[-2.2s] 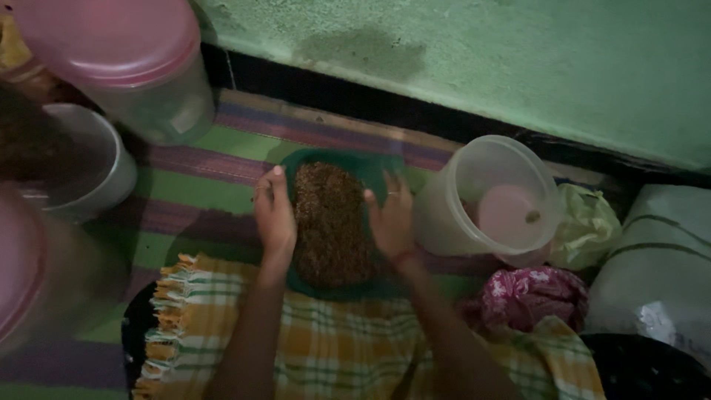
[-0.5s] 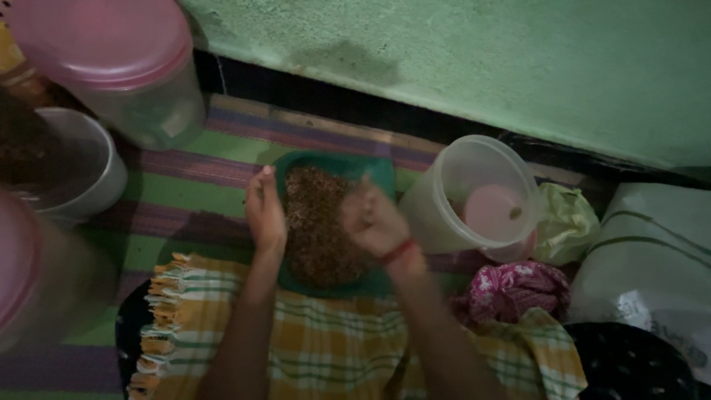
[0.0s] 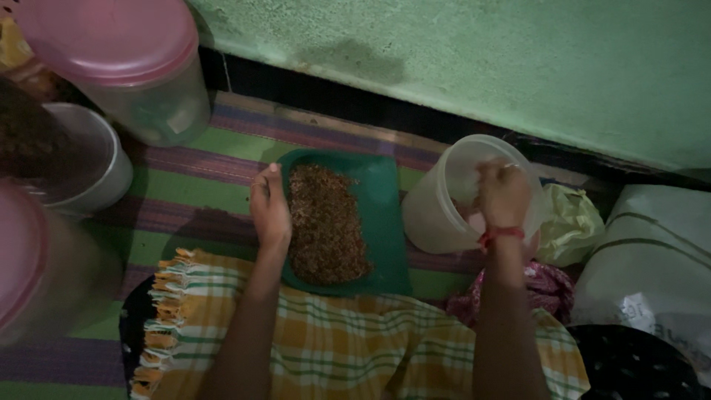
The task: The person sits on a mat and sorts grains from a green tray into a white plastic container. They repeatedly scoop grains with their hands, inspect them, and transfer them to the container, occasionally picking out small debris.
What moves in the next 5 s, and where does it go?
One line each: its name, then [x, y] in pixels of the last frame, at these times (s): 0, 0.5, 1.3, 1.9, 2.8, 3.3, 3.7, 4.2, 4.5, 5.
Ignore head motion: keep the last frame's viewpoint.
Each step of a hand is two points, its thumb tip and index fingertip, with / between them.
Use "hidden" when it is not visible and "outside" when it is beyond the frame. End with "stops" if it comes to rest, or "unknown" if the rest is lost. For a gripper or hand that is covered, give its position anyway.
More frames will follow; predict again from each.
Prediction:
right hand: [495, 156]/[488, 168] [312, 250]/[310, 217] [302, 194]/[310, 199] [467, 140]/[462, 163] [366, 201]/[367, 177] [296, 206]/[298, 193] [302, 218]/[308, 220] [389, 153]/[388, 176] [515, 132]/[503, 151] [496, 143]/[494, 140]

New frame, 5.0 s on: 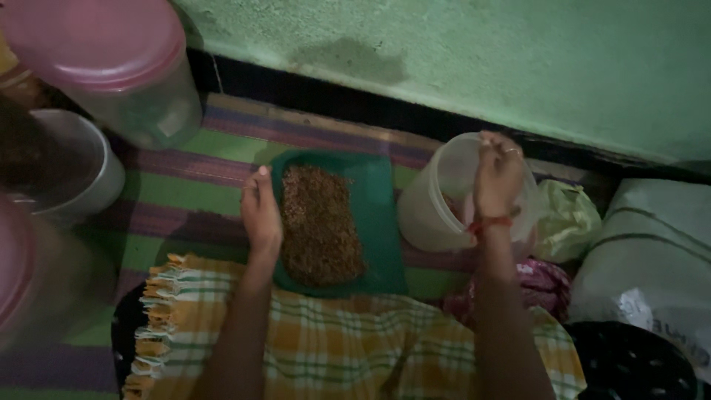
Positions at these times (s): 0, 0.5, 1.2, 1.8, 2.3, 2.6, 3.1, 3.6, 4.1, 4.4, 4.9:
green plastic tray of grains: [334, 223] [334, 222] [335, 224] [335, 221] [332, 206] [327, 195] [335, 188] [326, 205] stops
left hand: [260, 171]/[269, 169] [260, 171]/[268, 168] [262, 171]/[268, 168] [275, 173]/[268, 168] [272, 161]/[255, 151] [269, 151]/[257, 144] [289, 176]/[259, 155] [285, 204]/[256, 178] [293, 168]/[247, 140] [286, 149]/[247, 136] [283, 176]/[249, 167]
right hand: [487, 141]/[485, 138] [313, 196]/[330, 173] [304, 210]/[315, 218] [348, 188]/[348, 203] [473, 122]/[470, 148] [506, 145]/[496, 170] [410, 147]/[416, 135] [321, 216]/[329, 187] [290, 225]/[292, 204] [288, 217]/[302, 219] [335, 176]/[333, 183]

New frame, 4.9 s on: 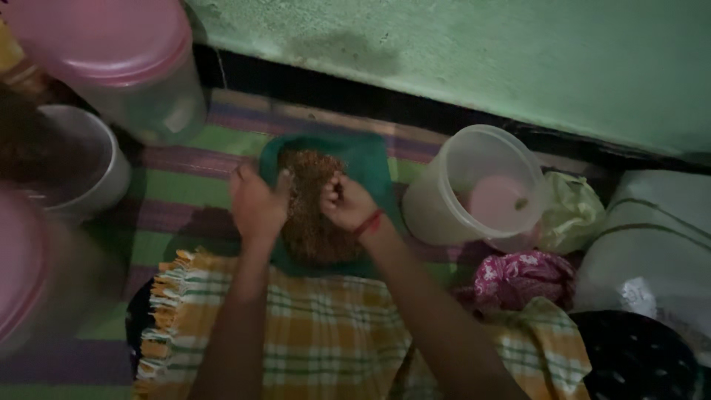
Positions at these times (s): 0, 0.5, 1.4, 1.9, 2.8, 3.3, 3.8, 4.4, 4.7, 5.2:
left hand: [285, 173]/[251, 164] [273, 197]/[252, 179] [278, 143]/[263, 134] [275, 141]/[262, 134] [269, 149]/[254, 145] [271, 147]/[258, 145] [281, 147]/[258, 149] [284, 143]/[263, 151] [277, 141]/[257, 146] [263, 144]/[248, 149]
right hand: [337, 172]/[335, 180] [478, 116]/[464, 136] [297, 172]/[309, 150] [286, 213]/[296, 213] [407, 135]/[414, 151] [481, 156]/[487, 156] [324, 221]/[341, 190] [287, 216]/[294, 219] [338, 171]/[337, 192] [522, 125]/[512, 147]

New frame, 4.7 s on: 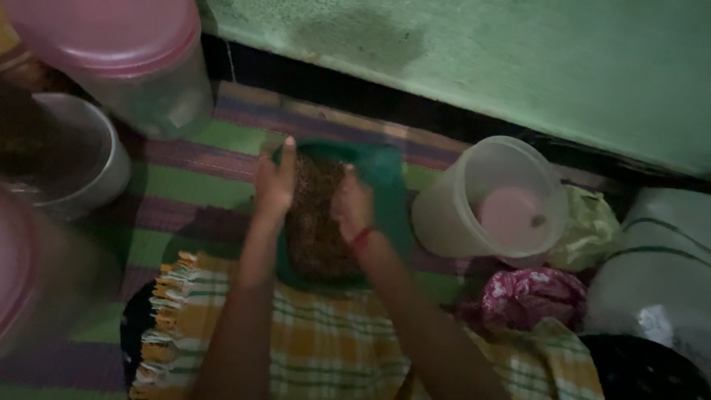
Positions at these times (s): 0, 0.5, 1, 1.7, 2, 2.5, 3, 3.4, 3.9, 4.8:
left hand: [292, 139]/[269, 142] [277, 141]/[260, 145] [279, 140]/[261, 143] [279, 134]/[268, 138] [281, 130]/[269, 138] [274, 139]/[273, 146] [284, 147]/[266, 148] [285, 140]/[274, 143] [282, 134]/[283, 139] [281, 134]/[278, 139]
right hand: [351, 171]/[348, 193] [548, 135]/[536, 157] [481, 166]/[489, 151] [312, 215]/[309, 201] [308, 179]/[314, 183] [420, 147]/[413, 170] [503, 173]/[498, 184] [423, 180]/[427, 162] [338, 202]/[343, 188] [335, 201]/[343, 189]

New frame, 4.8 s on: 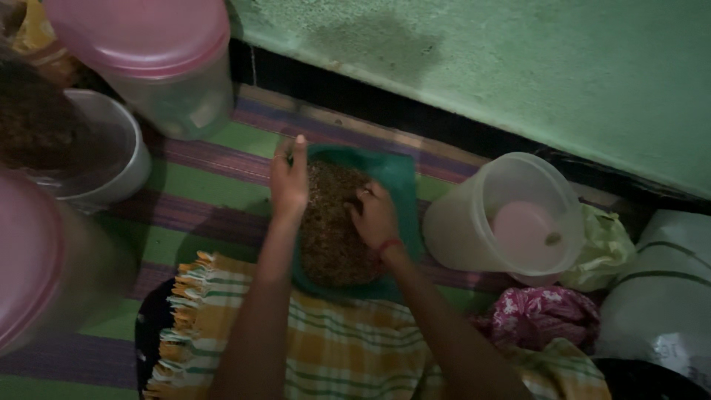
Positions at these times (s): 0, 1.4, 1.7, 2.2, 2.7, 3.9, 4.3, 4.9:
right hand: [350, 206]/[358, 195] [363, 210]/[355, 216] [355, 209]/[356, 201] [350, 205]/[350, 203] [360, 204]/[354, 199] [348, 214]/[346, 208] [337, 223]/[344, 214] [341, 215]/[341, 215]

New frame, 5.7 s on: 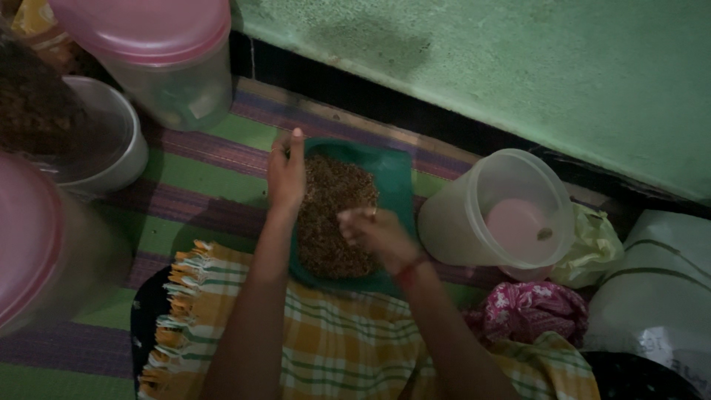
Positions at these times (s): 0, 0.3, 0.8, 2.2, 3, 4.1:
right hand: [346, 216]/[343, 221] [356, 193]/[349, 186] [351, 192]/[372, 172] [456, 189]/[449, 195] [373, 222]/[372, 215] [363, 221]/[358, 226]

